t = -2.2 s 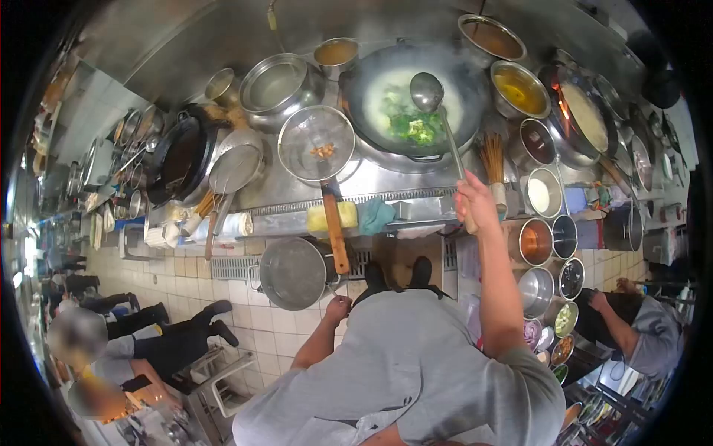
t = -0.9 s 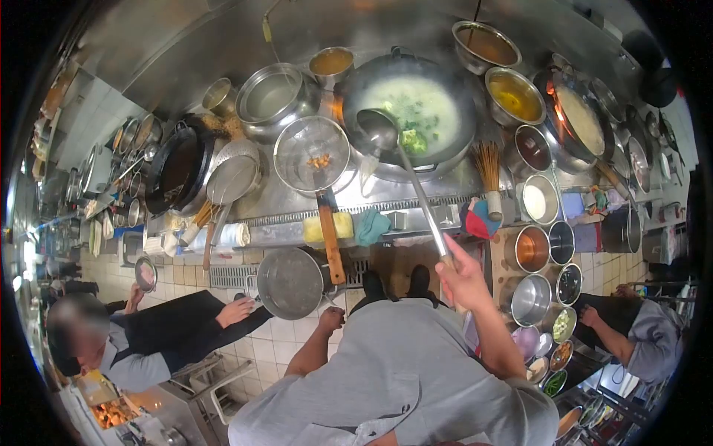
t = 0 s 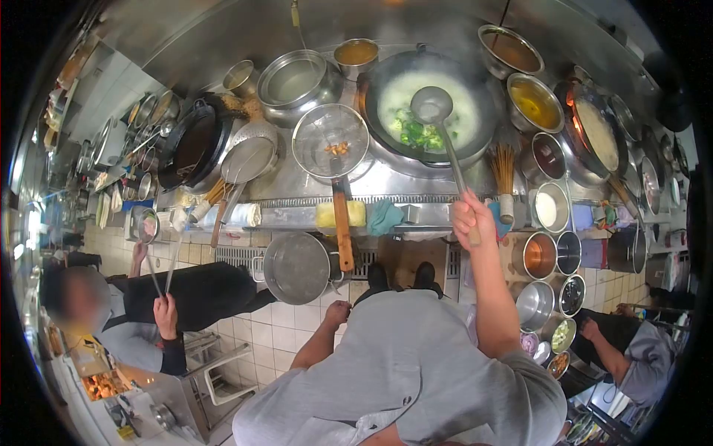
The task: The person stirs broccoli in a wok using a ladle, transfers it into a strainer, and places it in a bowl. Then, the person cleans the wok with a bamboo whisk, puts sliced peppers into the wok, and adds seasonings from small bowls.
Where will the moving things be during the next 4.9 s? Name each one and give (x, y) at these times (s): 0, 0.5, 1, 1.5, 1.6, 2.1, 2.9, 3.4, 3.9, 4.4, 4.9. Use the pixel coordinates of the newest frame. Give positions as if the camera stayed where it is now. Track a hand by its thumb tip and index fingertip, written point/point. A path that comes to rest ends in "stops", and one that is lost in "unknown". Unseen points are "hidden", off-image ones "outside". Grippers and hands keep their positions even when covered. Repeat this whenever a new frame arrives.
long steel ladle: (451, 153) (429, 185) (470, 160) (461, 166) (457, 164) (439, 151) (452, 191) (464, 185) (442, 160) (433, 185) (436, 170)
broccoli florets: (418, 129) (436, 124) (428, 128) (417, 128) (417, 128) (411, 131) (417, 130) (415, 127) (418, 127) (435, 120) (442, 131)
right hand: (468, 194)/(468, 193) (452, 258)/(449, 231) (471, 215)/(478, 196) (468, 216)/(469, 201) (458, 215)/(462, 199) (444, 193)/(443, 187) (456, 265)/(465, 235) (469, 237)/(473, 218) (446, 197)/(447, 197) (451, 255)/(449, 230) (440, 223)/(448, 199)

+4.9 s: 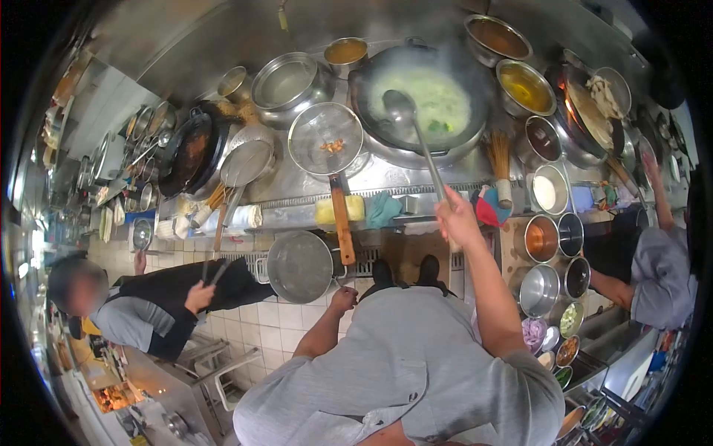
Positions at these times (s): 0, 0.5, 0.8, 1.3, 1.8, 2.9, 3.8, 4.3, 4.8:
long steel ladle: (429, 157) (465, 167) (451, 170) (422, 179) (464, 174) (444, 171) (435, 174) (458, 163) (447, 172)
broccoli florets: (432, 118) (400, 94) (403, 94) (423, 103) (412, 94) (424, 97) (424, 101) (414, 93) (422, 99)
left hand: (354, 293)/(357, 294) (352, 311)/(351, 309) (355, 296)/(355, 297) (353, 309)/(353, 307) (354, 298)/(355, 297) (354, 296)/(355, 296) (353, 295)/(354, 295) (353, 301)/(353, 300) (351, 294)/(352, 296)
right hand: (436, 209)/(443, 186) (479, 228)/(482, 201) (462, 222)/(467, 201) (443, 249)/(445, 222) (470, 235)/(480, 210) (457, 236)/(464, 209) (467, 234)/(458, 212) (465, 230)/(475, 201) (474, 223)/(466, 205)

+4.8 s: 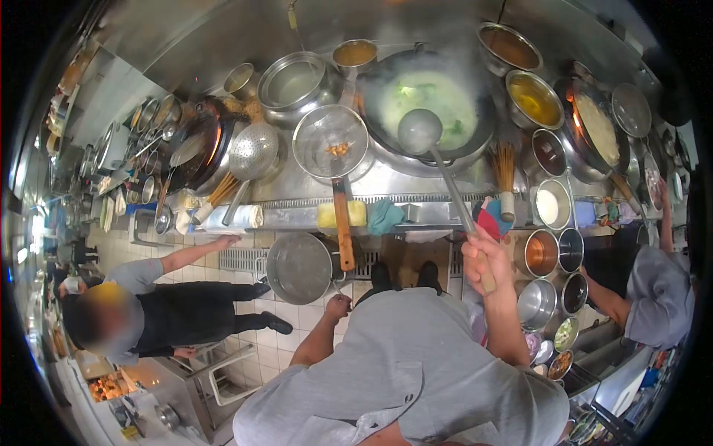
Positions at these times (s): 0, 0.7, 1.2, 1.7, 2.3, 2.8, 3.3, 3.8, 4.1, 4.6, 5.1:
long steel ladle: (451, 186) (479, 149) (440, 147) (433, 196) (463, 184) (435, 196) (468, 174) (460, 113) (434, 137) (503, 169) (466, 136)
broccoli florets: (430, 110) (425, 110) (422, 107) (437, 111) (423, 104) (441, 113) (434, 107) (416, 102) (428, 109) (433, 118) (427, 115)
left hand: (349, 298)/(349, 300) (350, 305)/(352, 305) (352, 303)/(353, 303) (352, 303)/(352, 303) (353, 309)/(352, 305) (353, 302)/(354, 302) (353, 302)/(354, 302) (355, 315)/(355, 312) (355, 312)/(355, 308) (353, 304)/(355, 306) (352, 295)/(354, 296)
right hand: (475, 239)/(468, 219) (479, 201)/(486, 180) (455, 186)/(450, 175) (452, 278)/(456, 242) (476, 238)/(473, 217) (461, 277)/(462, 243) (481, 228)/(487, 201) (467, 153)/(472, 136) (470, 191)/(462, 164) (526, 241)/(529, 214) (484, 197)/(489, 172)

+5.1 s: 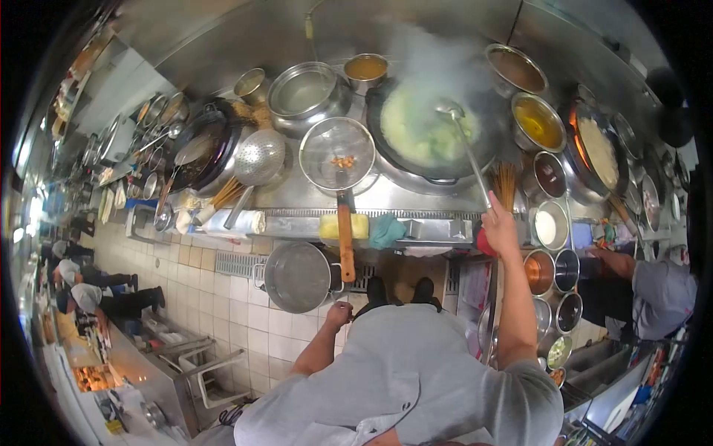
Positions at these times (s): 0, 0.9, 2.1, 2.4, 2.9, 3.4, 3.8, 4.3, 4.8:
long steel ladle: (471, 156) (480, 187) (483, 190) (462, 185) (474, 134) (456, 176) (510, 193) (477, 146) (473, 182)
left hand: (349, 306)/(351, 308) (355, 304)/(355, 307) (351, 312)/(351, 314) (355, 304)/(354, 305) (347, 337)/(346, 334) (353, 309)/(354, 312) (347, 322)/(347, 320) (353, 310)/(355, 312) (348, 336)/(350, 330)
right hand: (486, 216)/(492, 193) (488, 262)/(501, 236) (492, 270)/(505, 240) (480, 250)/(487, 225) (480, 173)/(487, 161) (497, 231)/(493, 212) (534, 256)/(536, 234) (487, 199)/(495, 181) (480, 259)/(491, 231)

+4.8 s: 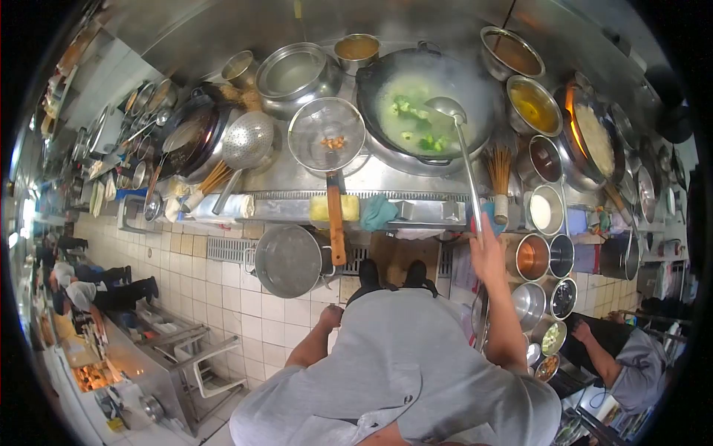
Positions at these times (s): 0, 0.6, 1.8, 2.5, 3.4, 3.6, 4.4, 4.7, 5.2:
long steel ladle: (467, 163) (485, 139) (489, 155) (459, 153) (479, 150) (475, 157) (449, 121) (466, 148) (513, 175)
teal cloth: (378, 212) (378, 212) (382, 204) (386, 210) (404, 221) (406, 218) (409, 222) (411, 207) (431, 166)
broccoli florets: (418, 120) (426, 112) (420, 110) (424, 100) (425, 107) (423, 100) (428, 119) (441, 113) (436, 111)
left hand: (340, 320)/(342, 314) (367, 278)/(364, 273) (383, 217)/(370, 194) (388, 203)/(394, 206) (404, 209)/(412, 215) (407, 208)/(416, 214) (412, 215)/(415, 218) (413, 196)/(419, 200) (420, 147)/(436, 164)
right hand: (474, 242)/(486, 213) (488, 201)/(498, 178) (514, 225)/(515, 197) (481, 225)/(488, 200) (497, 234)/(504, 203) (502, 243)/(509, 209) (478, 166)/(475, 144) (523, 201)/(513, 178) (556, 241)/(553, 214)

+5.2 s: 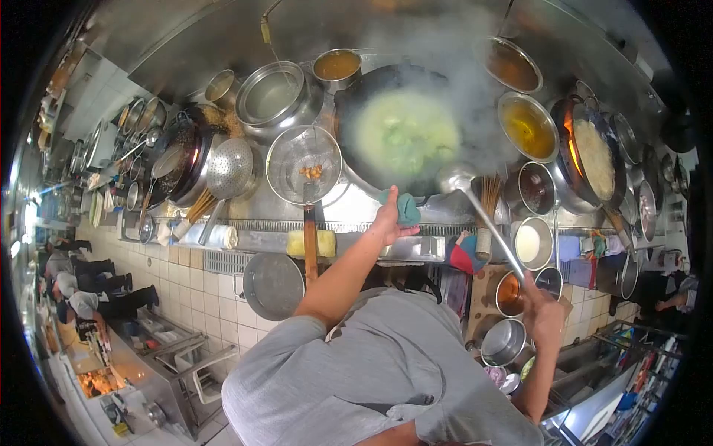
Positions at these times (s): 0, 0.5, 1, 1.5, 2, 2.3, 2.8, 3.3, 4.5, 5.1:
long steel ladle: (490, 224) (479, 185) (477, 186) (496, 167) (421, 147) (373, 131) (294, 94) hidden hidden (400, 90)
black wok: (407, 130) (406, 131) (411, 130) (408, 145) (387, 185) (381, 174) (371, 137) (355, 108) (348, 83) (396, 143)
teal cloth: (404, 207) (405, 205) (404, 205) (380, 233) (340, 266) (332, 263) (333, 231) (330, 216) (339, 196) (370, 238)
broccoli florets: (412, 145) (399, 141) (393, 144) (393, 167) (367, 190) (350, 186) (305, 162) (294, 162) (292, 169) (292, 169)
left hand: (394, 187)/(411, 203) (407, 193)/(407, 196) (406, 193)/(407, 196) (383, 223)/(380, 224) (346, 257)/(346, 253) (335, 254)/(335, 252) (333, 221)/(339, 222) (326, 207)/(334, 204) (334, 190)/(351, 186) (377, 231)/(375, 231)
right hand: (531, 298)/(530, 271) (480, 263)/(493, 239) (476, 277)/(489, 251) (497, 250)/(513, 222) (462, 215)/(465, 177) (419, 193)/(424, 150) (333, 120)/(334, 88) (234, 107)/(238, 87) (228, 99)/(210, 74) (462, 176)/(458, 136)

